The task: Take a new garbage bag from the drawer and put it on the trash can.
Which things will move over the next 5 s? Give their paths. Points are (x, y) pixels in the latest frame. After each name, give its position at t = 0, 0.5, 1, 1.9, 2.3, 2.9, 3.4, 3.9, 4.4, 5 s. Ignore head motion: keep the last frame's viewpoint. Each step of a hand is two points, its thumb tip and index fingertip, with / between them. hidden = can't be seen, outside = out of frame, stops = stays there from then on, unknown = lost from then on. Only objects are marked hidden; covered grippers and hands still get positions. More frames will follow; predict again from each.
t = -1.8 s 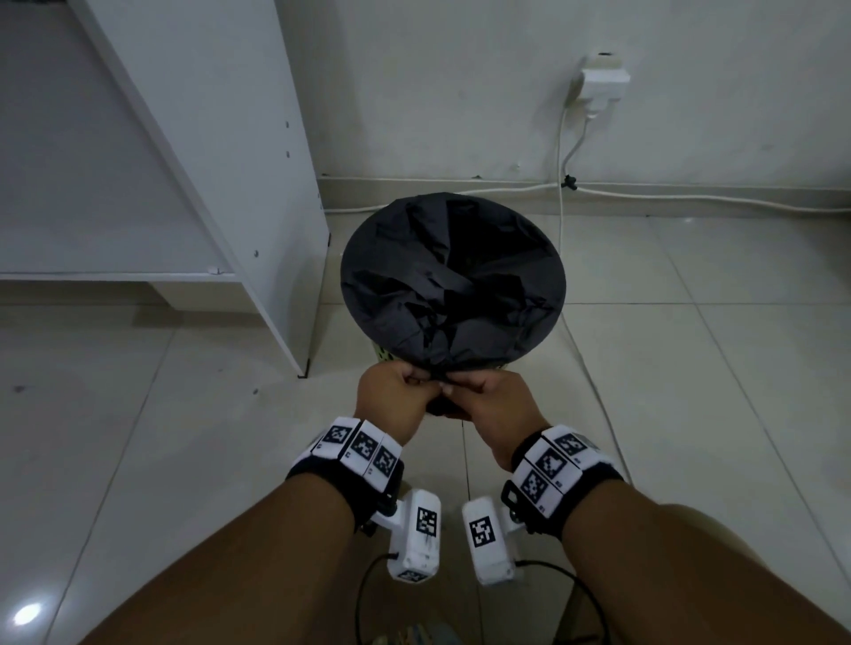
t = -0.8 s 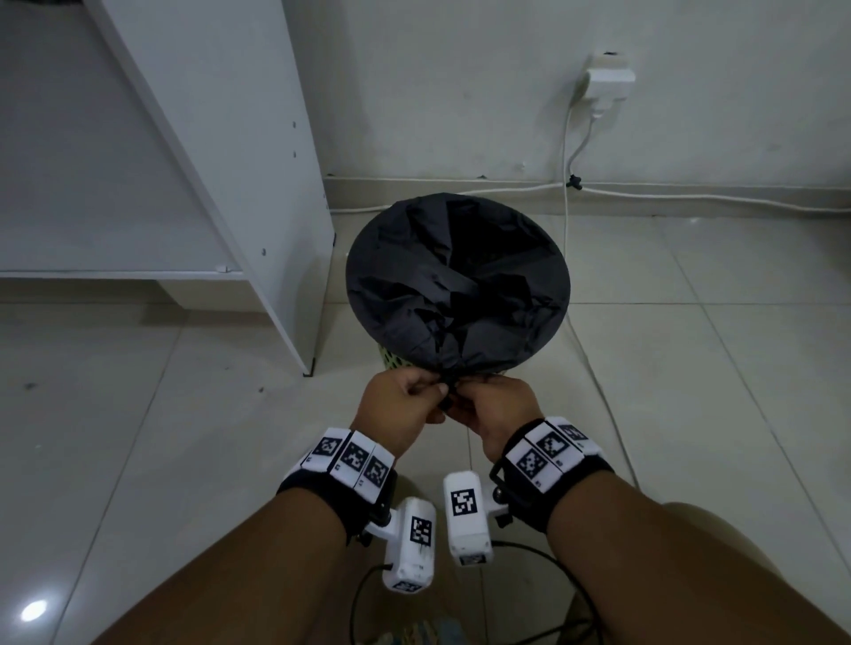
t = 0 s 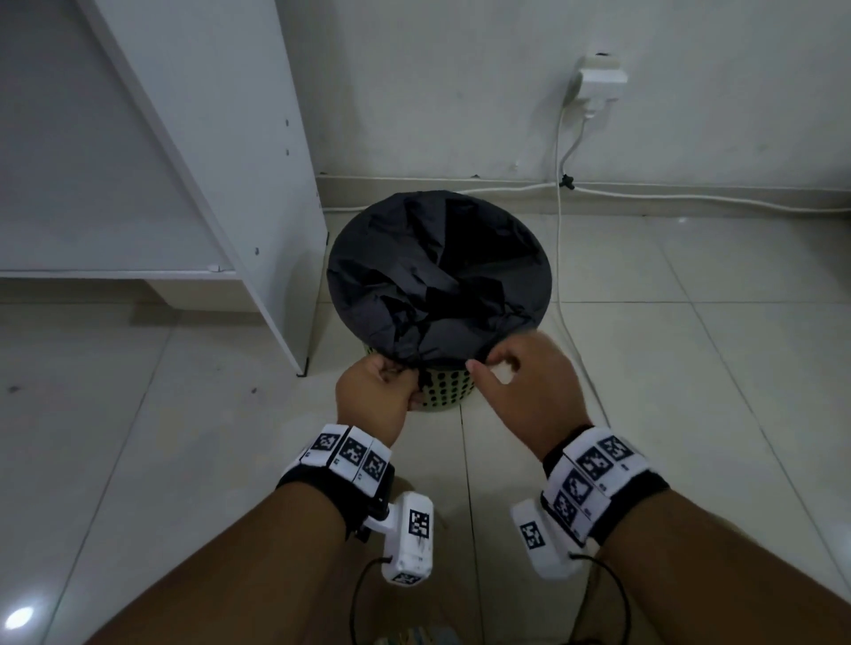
black garbage bag: (440, 279) (446, 288) (449, 286) (464, 280) (463, 279) (471, 278) stops
green perforated trash can: (439, 306) (441, 311) (444, 309) (459, 302) (458, 302) (466, 300) stops
left hand: (412, 374)/(413, 377) (376, 365)/(379, 362) (374, 356)/(362, 344) (393, 325)/(385, 320) (388, 312)/(388, 316) (390, 309)/(387, 308) (390, 309)/(393, 317) (396, 306)/(405, 315) (398, 304)/(394, 305) (398, 306)/(396, 309)
right hand: (471, 359)/(495, 366) (451, 386)/(464, 376) (440, 383)/(461, 377) (439, 375)/(456, 372) (454, 373)/(461, 351) (461, 369)/(472, 365) (460, 368)/(471, 363) stops

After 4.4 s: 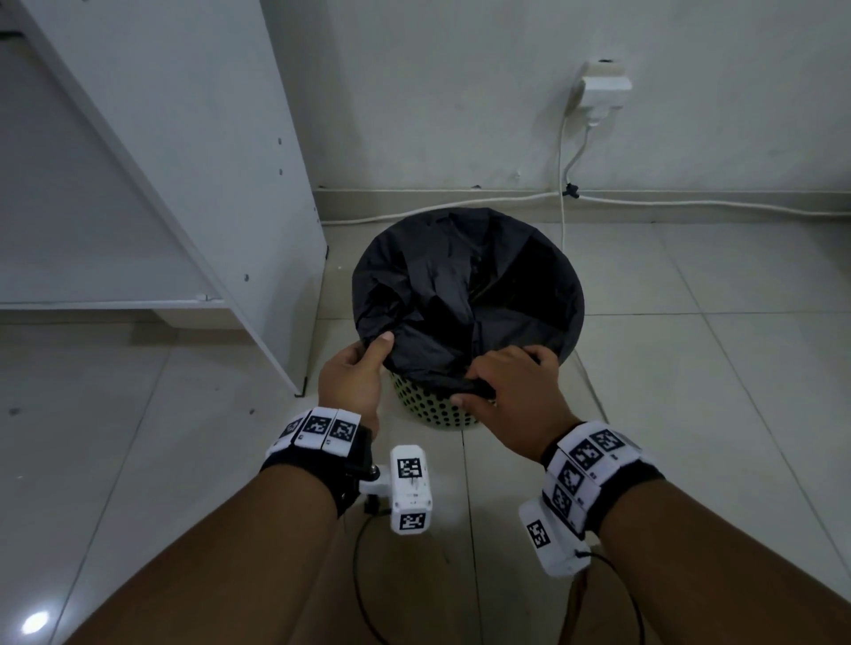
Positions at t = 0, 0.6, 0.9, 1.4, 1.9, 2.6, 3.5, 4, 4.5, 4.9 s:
left hand: (390, 331)/(387, 331) (390, 334)/(389, 335) (386, 333)/(383, 371) (391, 333)/(388, 329) (390, 329)/(396, 344) (389, 329)/(387, 331) (377, 323)/(385, 335) (426, 357)/(424, 364) (414, 357)/(410, 360) (428, 358)/(427, 362)
right hand: (454, 395)/(471, 388) (453, 395)/(474, 390) (452, 395)/(473, 390) (450, 393)/(473, 389) (450, 392)/(474, 390) (450, 390)/(472, 387) (550, 343)/(593, 356) (505, 362)/(500, 364) (525, 357)/(518, 359) (497, 373)/(496, 368)

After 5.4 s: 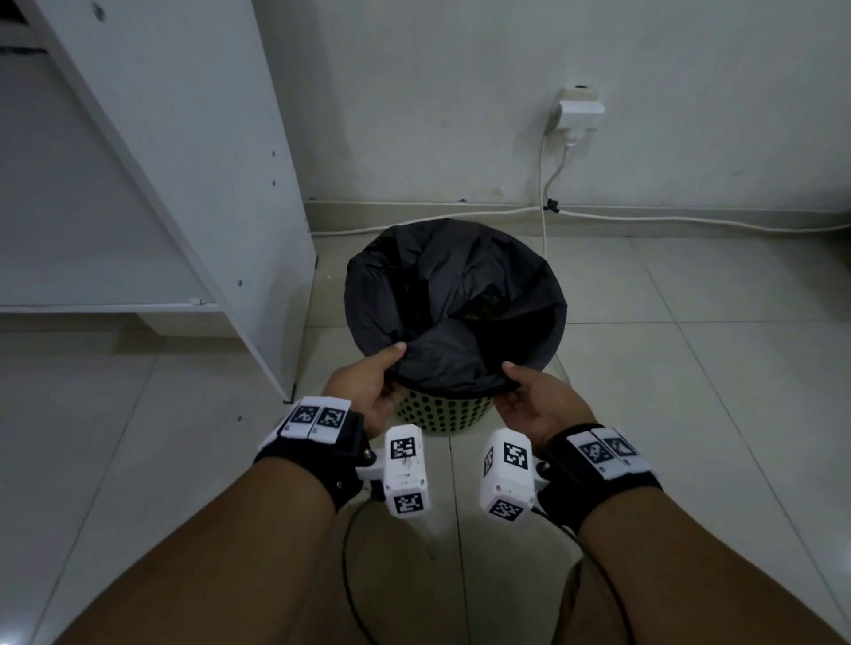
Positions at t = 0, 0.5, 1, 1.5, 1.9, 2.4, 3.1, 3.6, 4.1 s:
black garbage bag: (455, 307) (458, 311) (450, 306) (446, 309) (450, 312) (447, 312) (443, 314) (440, 314) (436, 315)
green perforated trash can: (452, 330) (455, 334) (448, 330) (445, 331) (447, 335) (445, 335) (441, 337) stops
left hand: (407, 350)/(405, 352) (406, 363)/(403, 358) (416, 365)/(409, 363) (424, 368)/(417, 367) (402, 369)/(399, 363) (407, 371)/(405, 371) (407, 375)/(403, 373) (420, 375)/(411, 375) (404, 368)/(401, 372)
right hand: (496, 368)/(498, 365) (506, 366)/(504, 369) (482, 370)/(482, 374) (485, 371)/(485, 370) (499, 369)/(496, 375) (483, 374)/(481, 375) stops

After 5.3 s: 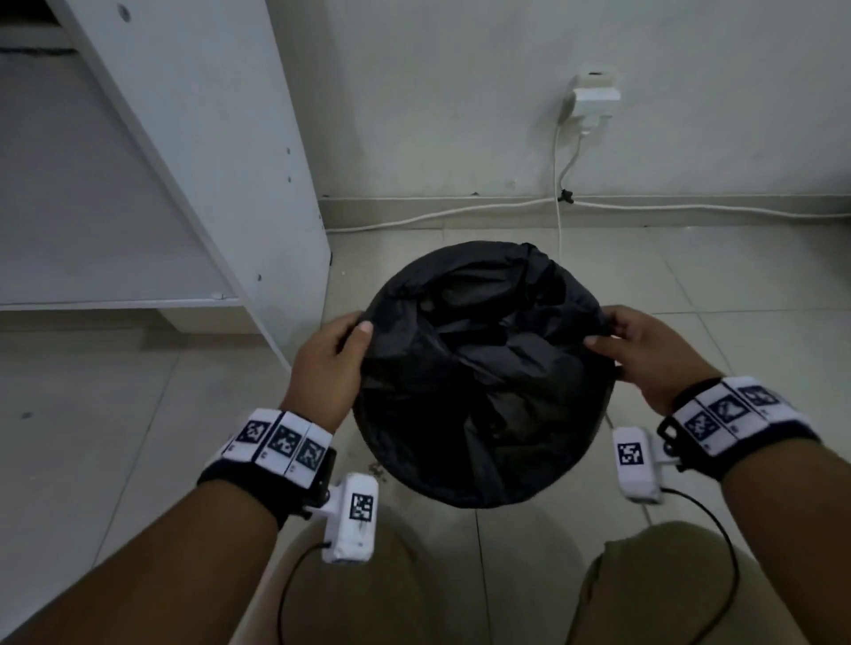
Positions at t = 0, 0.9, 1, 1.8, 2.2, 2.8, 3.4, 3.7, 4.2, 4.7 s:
black garbage bag: (481, 374) (471, 388) (473, 391) (476, 394) (478, 394) (484, 397) (482, 397) (453, 379) (450, 395) (426, 388)
green perforated trash can: (481, 379) (463, 387) (466, 390) (466, 387) (468, 387) (467, 382) (470, 387) (452, 381) (450, 397) (433, 383)
left hand: (364, 324)/(382, 323) (340, 363)/(357, 359) (343, 364)/(358, 358) (348, 370)/(364, 361) (350, 367)/(365, 356) (356, 367)/(369, 357) (354, 367)/(367, 357) (340, 343)/(356, 339) (464, 356)/(453, 363) (488, 431)/(465, 386)
right hand: (588, 341)/(582, 326) (468, 322)/(459, 345) (475, 325)/(460, 341) (423, 334)/(395, 350) (427, 338)/(409, 353) (431, 374)/(449, 355) (432, 341)/(429, 340) (527, 332)/(547, 301) (569, 372)/(572, 368) (564, 371)/(565, 368)

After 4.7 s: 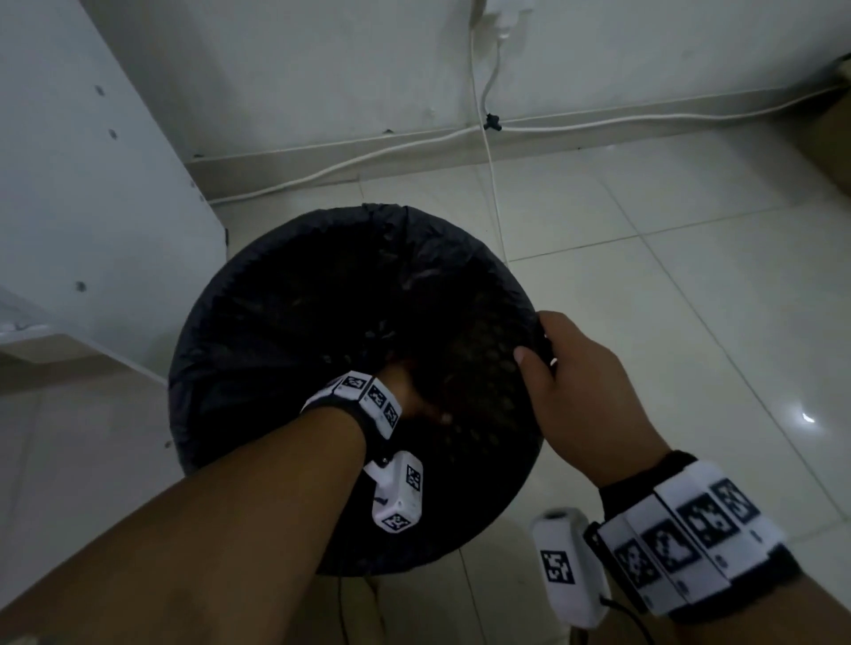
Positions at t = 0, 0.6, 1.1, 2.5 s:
left hand: (443, 415)/(411, 365) (418, 398)/(367, 318) (432, 375)/(420, 320) (160, 405)/(196, 430)
right hand: (521, 343)/(522, 337) (514, 338)/(516, 334) (504, 332)/(507, 329) (473, 281)/(476, 267)

